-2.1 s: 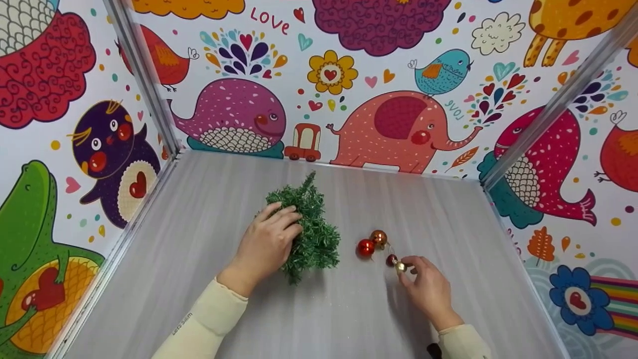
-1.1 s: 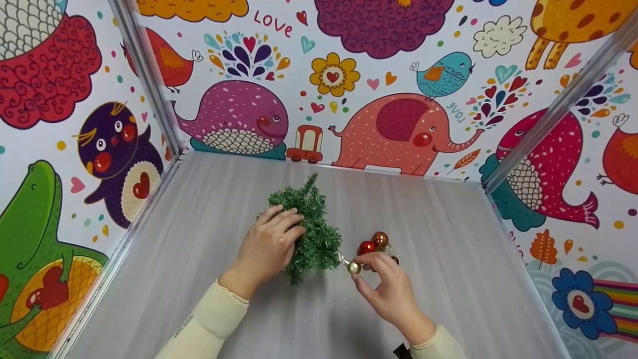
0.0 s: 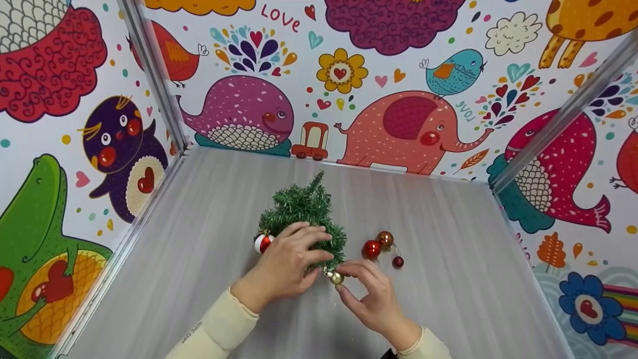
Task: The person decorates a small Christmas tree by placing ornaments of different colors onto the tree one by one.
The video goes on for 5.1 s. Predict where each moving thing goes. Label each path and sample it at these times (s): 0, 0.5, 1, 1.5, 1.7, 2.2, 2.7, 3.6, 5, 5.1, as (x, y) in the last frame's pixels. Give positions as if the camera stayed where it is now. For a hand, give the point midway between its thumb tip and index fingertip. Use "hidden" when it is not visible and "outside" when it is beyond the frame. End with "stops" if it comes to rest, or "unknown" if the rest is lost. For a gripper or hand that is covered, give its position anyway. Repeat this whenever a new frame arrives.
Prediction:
small gold ball ornament: (337, 278) (333, 279) (322, 282) (317, 281) (314, 280) (309, 279) (314, 274) (311, 276) hidden hidden
left hand: (325, 268) (317, 273) (309, 276) (309, 272) (309, 274) (302, 273) (304, 264) (302, 263) (315, 256) (315, 256)
right hand: (337, 282) (334, 284) (323, 286) (315, 282) (312, 279) (316, 276) (322, 266) (320, 266) (361, 270) (370, 270)

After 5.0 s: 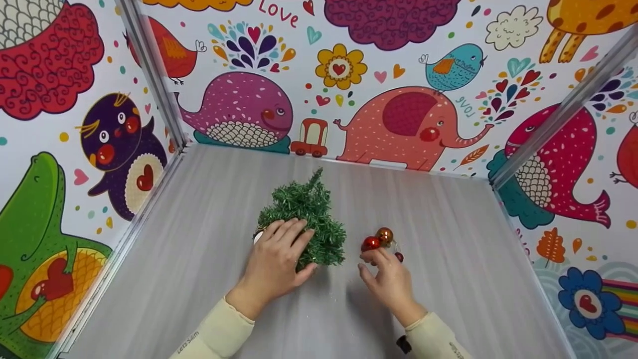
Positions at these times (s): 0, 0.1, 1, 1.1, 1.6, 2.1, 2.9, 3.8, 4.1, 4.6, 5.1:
left hand: (314, 252) (314, 252) (315, 252) (314, 252) (305, 249) (297, 248) (294, 248) (285, 246) stops
right hand: (361, 266) (370, 266) (396, 260) (396, 260) (396, 261) (396, 262) (397, 261) (397, 262) (397, 261) (397, 262) (401, 256)

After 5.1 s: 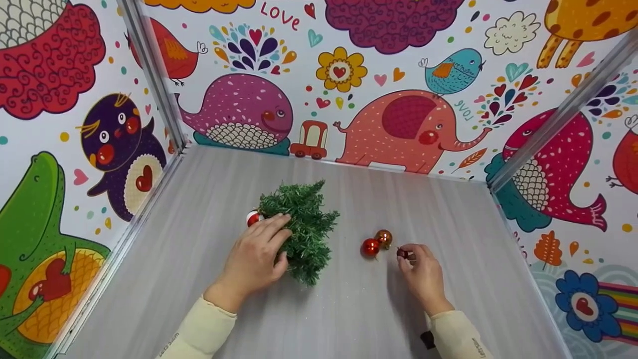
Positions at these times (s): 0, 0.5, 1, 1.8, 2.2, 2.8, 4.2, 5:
small dark red ball ornament: (402, 254) (382, 252) (349, 258) (325, 267) (327, 271) hidden (312, 276) (312, 272)
left hand: (286, 246) (286, 246) (290, 247) (314, 260) (308, 258) (306, 263) (305, 266) (303, 261)
right hand: (400, 259) (380, 257) (348, 265) (325, 275) (327, 277) (319, 280) (319, 269) (321, 262)

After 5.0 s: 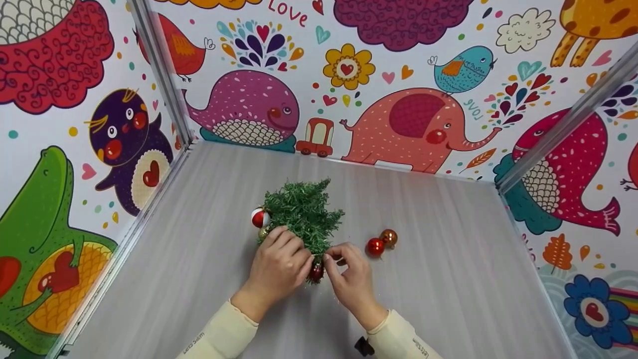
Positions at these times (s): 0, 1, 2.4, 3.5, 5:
left hand: (307, 259) (305, 262) (319, 254) stops
right hand: (325, 261) (322, 267) (378, 260) (374, 251) (374, 251)

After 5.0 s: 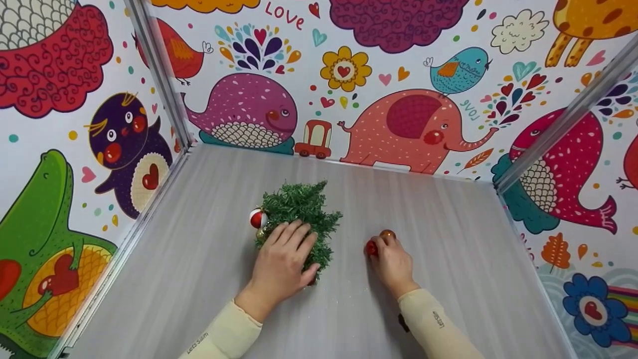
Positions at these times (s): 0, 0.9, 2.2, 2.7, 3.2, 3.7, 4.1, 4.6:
small green Christmas tree: (299, 225) (295, 226) (287, 224) stops
shiny red ball ornament: (371, 248) (371, 247) (371, 248) (371, 245) (361, 239) (351, 242) (343, 246) (333, 255)
left hand: (317, 253) (305, 253) (276, 246) (276, 247) (281, 247) (288, 246) (292, 246) (310, 257)
right hand: (373, 251) (373, 252) (373, 252) (371, 251) (361, 243) (352, 245) (343, 251) (336, 260)

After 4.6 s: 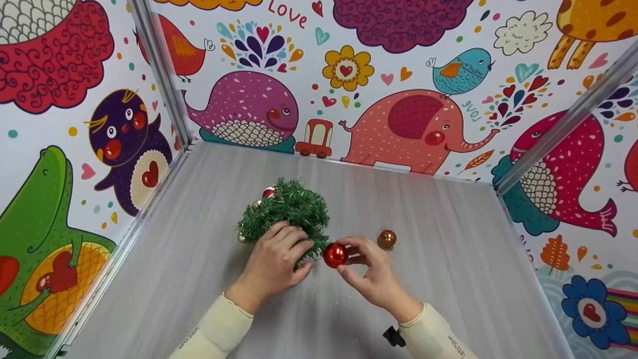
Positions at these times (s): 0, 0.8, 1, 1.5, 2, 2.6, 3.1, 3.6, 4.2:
shiny red ball ornament: (335, 255) (329, 265) (327, 272) (321, 273) (315, 274) (321, 260) (323, 259) (321, 260) (318, 263)
right hand: (337, 260) (331, 270) (325, 274) (321, 270) (321, 267) (327, 254) (327, 246) (326, 248) (324, 257)

